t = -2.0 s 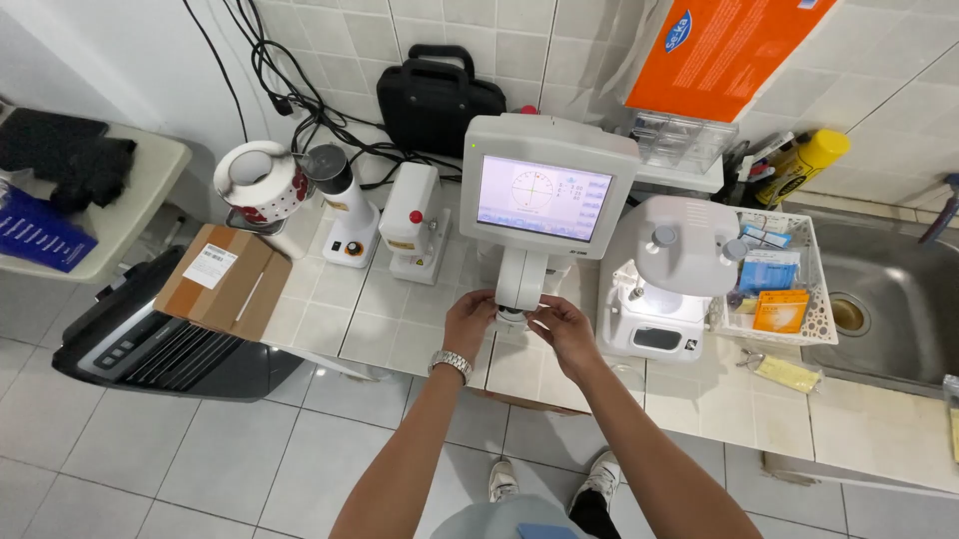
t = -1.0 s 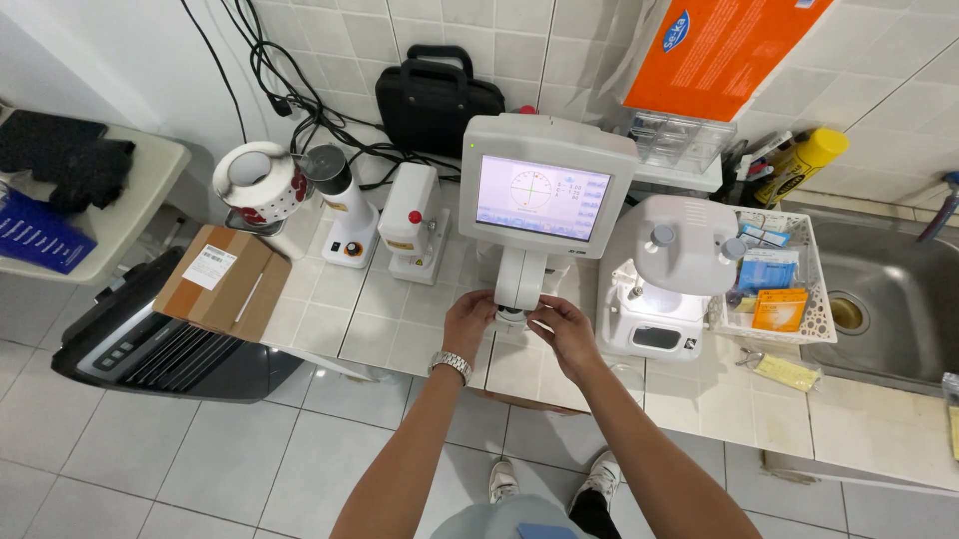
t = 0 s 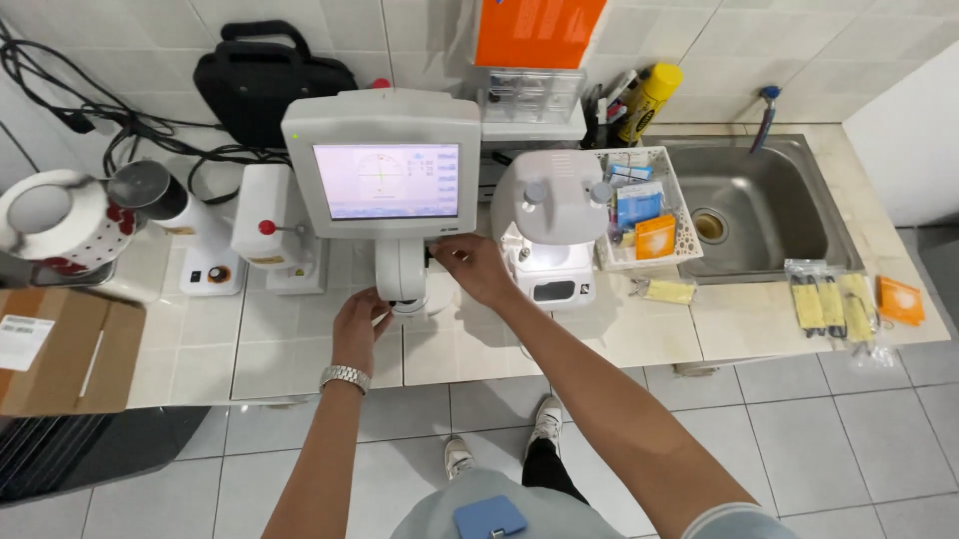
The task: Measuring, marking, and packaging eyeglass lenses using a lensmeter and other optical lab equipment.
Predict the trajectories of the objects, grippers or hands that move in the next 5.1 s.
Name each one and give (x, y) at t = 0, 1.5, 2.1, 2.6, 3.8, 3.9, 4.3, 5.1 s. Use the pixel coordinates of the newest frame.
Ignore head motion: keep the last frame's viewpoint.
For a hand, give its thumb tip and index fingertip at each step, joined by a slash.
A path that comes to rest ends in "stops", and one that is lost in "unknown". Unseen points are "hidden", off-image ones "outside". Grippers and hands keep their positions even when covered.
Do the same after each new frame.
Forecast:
clear round lens: (403, 307) (406, 308) (404, 306) (403, 308) (526, 349) (550, 342) (654, 287) (629, 294)
left hand: (373, 297)/(381, 288) (375, 295)/(384, 289) (376, 292)/(386, 286) (372, 297)/(381, 292) (529, 378)/(506, 318) (558, 377)/(537, 313) (663, 316)/(645, 262) (651, 308)/(603, 275)
right hand: (435, 246)/(431, 245) (435, 254)/(438, 266) (437, 255)/(438, 261) (435, 249)/(437, 261) (547, 350)/(541, 357) (575, 344)/(570, 354) (693, 230)/(673, 234) (630, 80)/(626, 70)

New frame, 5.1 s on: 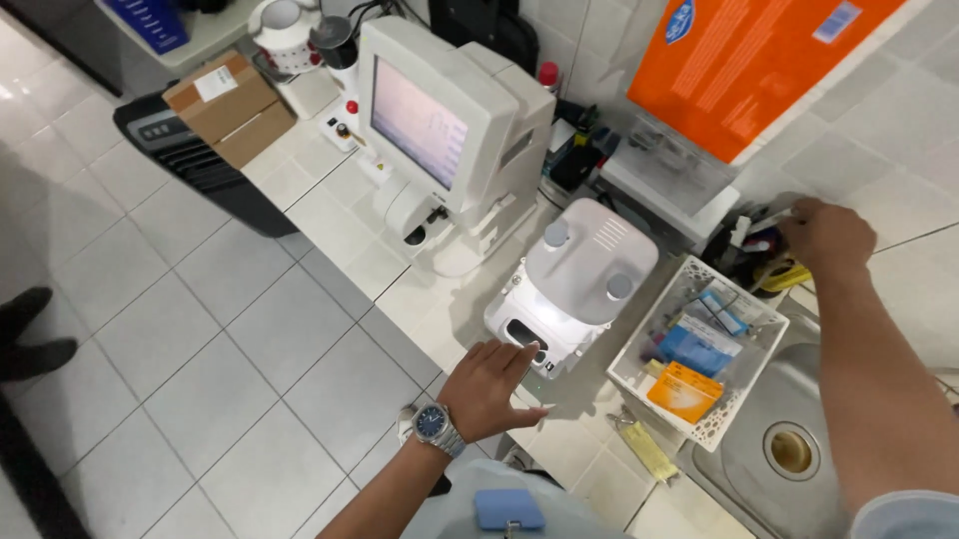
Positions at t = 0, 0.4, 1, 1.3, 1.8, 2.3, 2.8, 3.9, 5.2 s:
clear round lens: (541, 385) (546, 381) (419, 488) (392, 512) outside (437, 478) outside (198, 332) (200, 349)
white Snowman marker: (769, 223) (853, 265) (516, 448) (491, 466) (495, 526) outside outside (204, 505) (225, 523)
left hand: (546, 414)/(536, 349) (537, 414)/(550, 351) (399, 513)/(447, 440) (358, 534)/(414, 465) outside (406, 483)/(443, 425) (367, 517)/(373, 503) (216, 325)/(125, 273) (216, 336)/(148, 290)
right hand: (784, 220)/(794, 209) (897, 283)/(903, 284) (464, 430)/(462, 424) (435, 450)/(439, 434) (436, 526)/(440, 495) outside outside (143, 389)/(162, 415) (165, 405)/(192, 436)

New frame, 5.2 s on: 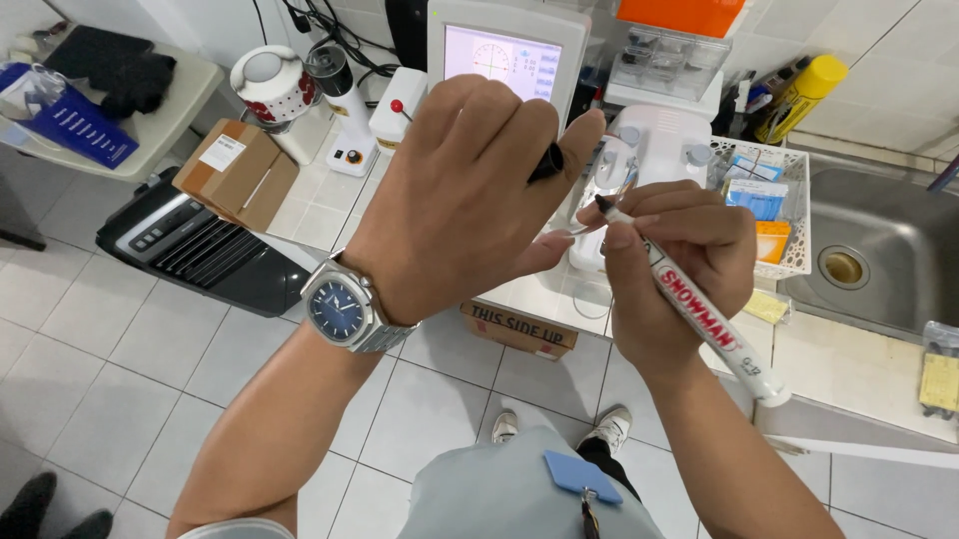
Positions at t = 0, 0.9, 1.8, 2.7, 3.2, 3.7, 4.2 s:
clear round lens: (601, 183) (609, 190) (622, 188) (591, 320) (660, 349) (604, 341) (524, 309)
white Snowman marker: (694, 304) (704, 312) (652, 333) (682, 269) (726, 290) (889, 148) (766, 93)
left hand: (574, 194)/(580, 123) (587, 192)/(590, 137) (591, 157)/(588, 157) (576, 347)/(579, 290) (663, 384)/(658, 316) (621, 361)/(603, 319) (537, 325)/(520, 284)
right hand: (617, 220)/(651, 234) (631, 215)/(662, 237) (580, 245)/(609, 256) (614, 283)/(623, 262) (673, 302)/(673, 286) (857, 151)/(845, 150) (786, 94)/(780, 83)

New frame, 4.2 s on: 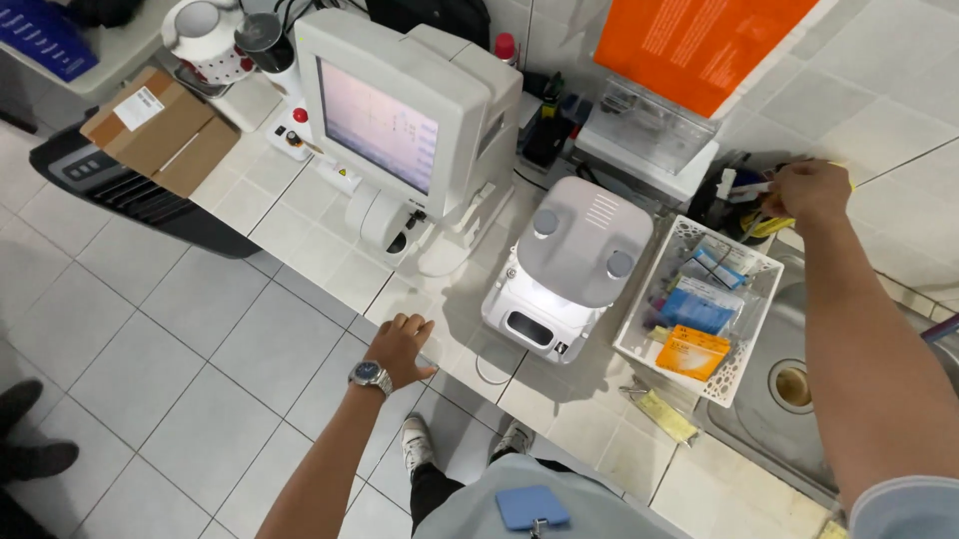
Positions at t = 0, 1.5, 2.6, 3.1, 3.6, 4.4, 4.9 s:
clear round lens: (426, 352) (446, 325) stops
clear plastic bag with yellow slip: (664, 416) (597, 466) (643, 457) (607, 403) (615, 407) stops
thin-framed eyeglasses: hidden hidden hidden outside (633, 470) (527, 366) (519, 356)
left hand: (434, 372)/(431, 323) (580, 449)/(581, 434) (598, 411)/(604, 423) (586, 368)/(587, 366) (597, 444)/(619, 447) (465, 337)/(482, 339) (503, 350)/(528, 345)
right hand: (776, 195)/(773, 180) (640, 511)/(649, 491) (703, 492)/(706, 472) outside (666, 511)/(669, 494) (568, 416)/(557, 416) (694, 296)/(685, 277)

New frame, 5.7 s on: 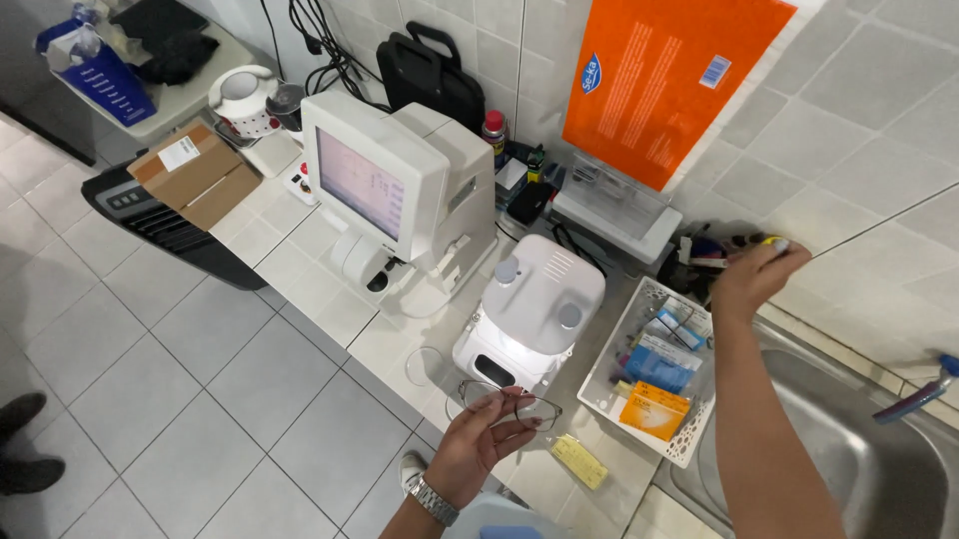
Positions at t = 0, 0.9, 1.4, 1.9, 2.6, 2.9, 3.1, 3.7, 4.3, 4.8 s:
thin-framed eyeglasses: (508, 404) (484, 385) (472, 428) (465, 426) (434, 434) (424, 429) (418, 425) (412, 423) (424, 418) (427, 410)
small flat ruler: hidden (501, 394) (433, 459) (424, 460) (395, 473) (384, 469) (374, 466) (365, 463) (382, 458) (378, 447)
gray marker with black cap: (776, 250) (538, 494) outside outside outside outside outside outside outside (418, 495)
left hand: (497, 399)/(520, 393) (460, 411)/(469, 381) (420, 439)/(447, 432) (396, 428)/(413, 436) (350, 421)/(395, 415) (340, 424)/(380, 417) (329, 420)/(372, 411) (320, 419)/(369, 409) (338, 406)/(381, 404) (349, 412)/(393, 409)
right hand: (784, 247)/(776, 250) (558, 446)/(560, 430) (468, 497)/(496, 475) (451, 505)/(468, 488) (431, 513)/(448, 494) outside outside outside outside (383, 470)/(391, 447)

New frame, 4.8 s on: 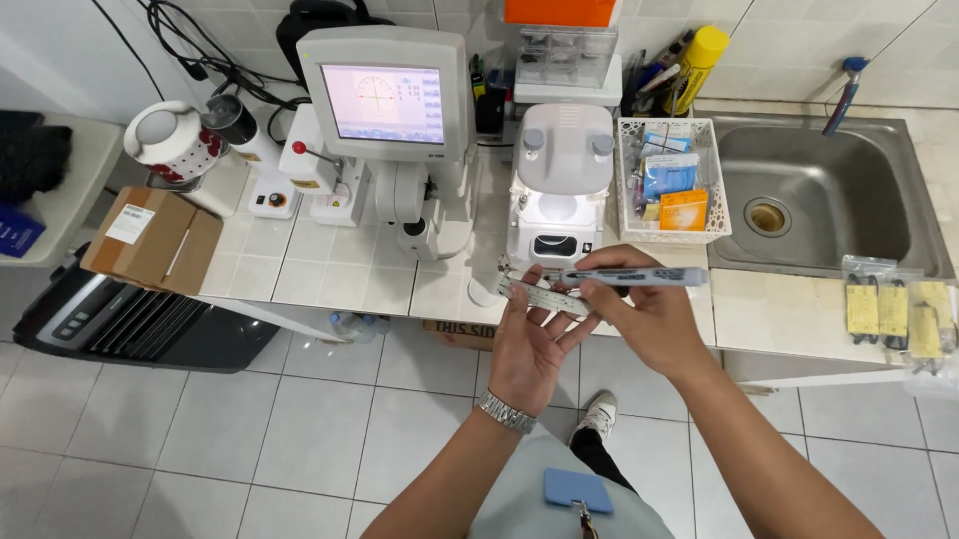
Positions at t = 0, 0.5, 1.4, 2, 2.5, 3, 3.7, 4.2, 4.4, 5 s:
thin-framed eyeglasses: (547, 281) (541, 282) (547, 279) (553, 280) (550, 278) (583, 295) (673, 254) stops
small flat ruler: (551, 299) (543, 294) (552, 295) (558, 294) (558, 294) (581, 311) (507, 347) (595, 358) (592, 345) (584, 319)
gray marker with black cap: (632, 277) (601, 280) (622, 283) (658, 296) (674, 300) (673, 317) (652, 318) (661, 354) (673, 331) (677, 310)
left hand: (513, 285)/(541, 269) (518, 283)/(543, 266) (520, 285)/(545, 266) (517, 281)/(542, 265) (511, 280)/(539, 265) (542, 298)/(563, 298) (517, 356)/(526, 359) (614, 363)/(598, 370) (621, 355)/(610, 355) (611, 322)/(609, 332)
right hand: (589, 283)/(584, 264) (549, 283)/(544, 264) (580, 286)/(574, 273) (614, 294)/(611, 285) (625, 294)/(624, 284) (632, 315)/(630, 297) (655, 325)/(644, 302) (636, 346)/(642, 330) (682, 326)/(653, 314) (661, 302)/(638, 313)

